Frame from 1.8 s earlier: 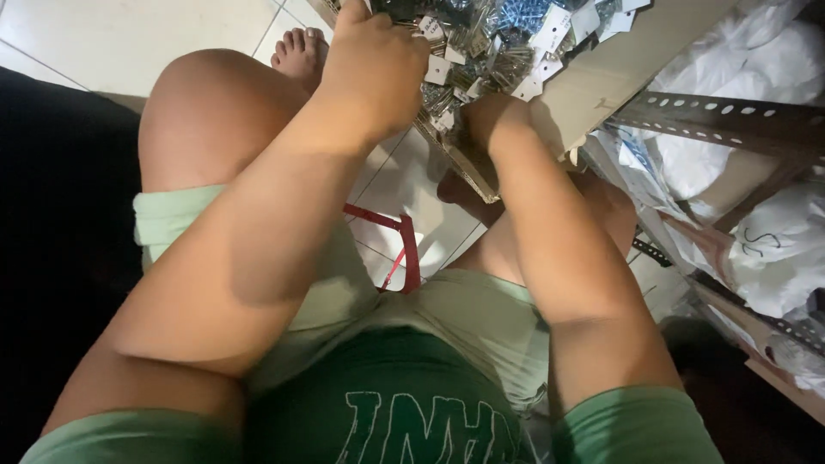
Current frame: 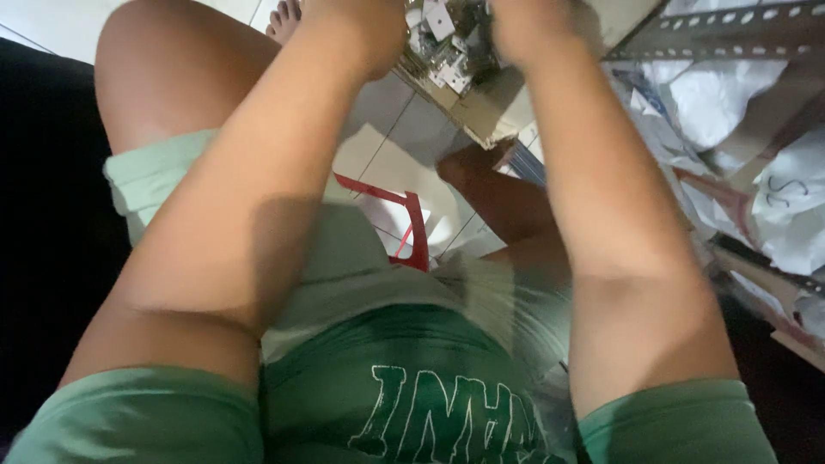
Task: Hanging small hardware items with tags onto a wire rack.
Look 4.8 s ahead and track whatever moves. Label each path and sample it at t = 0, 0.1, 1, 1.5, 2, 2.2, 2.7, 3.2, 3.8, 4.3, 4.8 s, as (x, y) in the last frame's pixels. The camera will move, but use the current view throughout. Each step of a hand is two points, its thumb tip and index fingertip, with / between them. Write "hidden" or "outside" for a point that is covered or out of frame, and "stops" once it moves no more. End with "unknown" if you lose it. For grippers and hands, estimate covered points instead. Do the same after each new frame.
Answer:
small hardware packet with white tag: hidden hidden hidden hidden hidden hidden hidden (485, 95) (481, 66) hidden hidden
hardware packet with white price tag: hidden hidden hidden hidden hidden hidden hidden (515, 62) (546, 70) (564, 72) (504, 13)
right hand: (500, 37)/(507, 5) (481, 36)/(488, 3) (472, 81)/(474, 72) (433, 107)/(436, 99) (426, 109)/(427, 98) (426, 113)/(427, 101) (441, 122)/(438, 118) (500, 96)/(520, 79) (538, 91)/(544, 84) (554, 81)/(557, 73) (510, 87)/(515, 63)

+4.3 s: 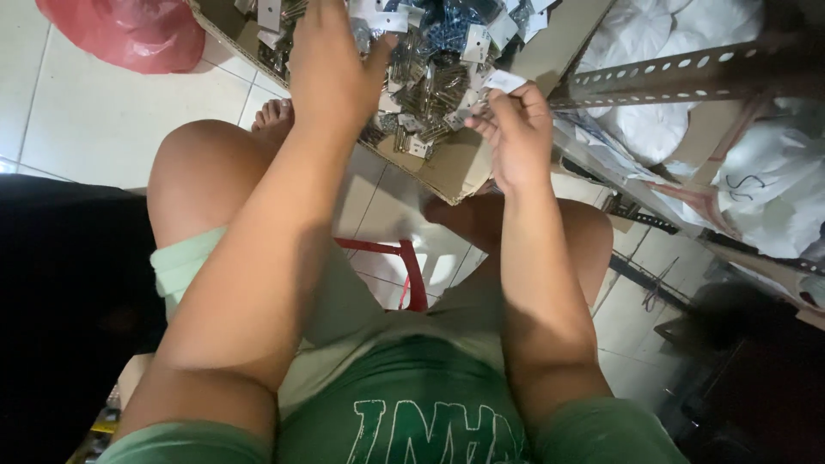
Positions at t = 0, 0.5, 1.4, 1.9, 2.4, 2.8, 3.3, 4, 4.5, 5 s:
hardware packet with white price tag: (503, 85) (434, 48) (400, 21) (403, 23) (410, 43) (417, 41) (409, 72) outside hidden hidden
small clear fastener packet with white tag: hidden hidden hidden hidden (457, 126) (458, 119) (452, 126) outside hidden hidden
left hand: (388, 42)/outside (429, 76)/(424, 61) (404, 45)/(386, 51) (405, 49)/(391, 52) (400, 62)/(388, 38) (406, 65)/(397, 48) (441, 87)/(426, 75) outside unknown
right hand: (495, 95)/(497, 87) (457, 107)/(457, 85) (412, 173)/(419, 174) (427, 162)/(428, 162) (474, 128)/(480, 115) (477, 140)/(466, 112) (462, 136)/(471, 114) outside unknown

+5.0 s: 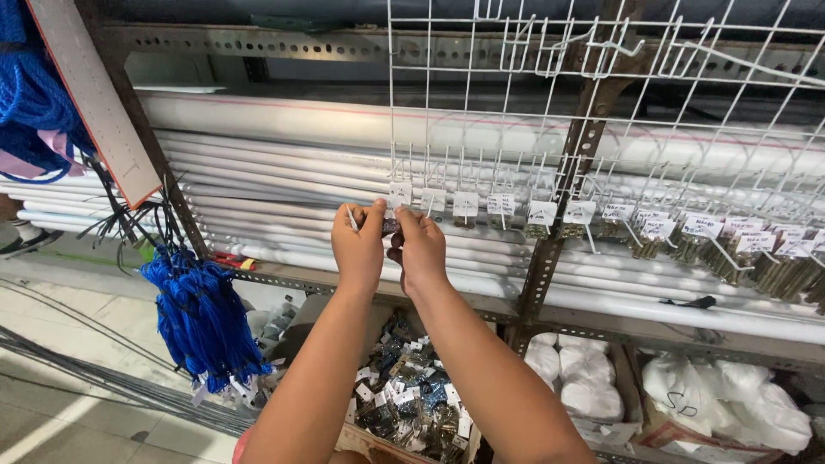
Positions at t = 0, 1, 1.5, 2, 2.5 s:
hardware packet with white price tag: (353, 220) (344, 354) (390, 370) hidden hidden
left hand: (380, 202)/(360, 223) (346, 342)/(361, 355) (392, 375)/(383, 372) (366, 415)/(377, 410) (368, 413)/(377, 405)
right hand: (397, 208)/(401, 223) (440, 387)/(438, 379) (405, 402)/(408, 406) (401, 411)/(403, 410) (431, 352)/(432, 346)

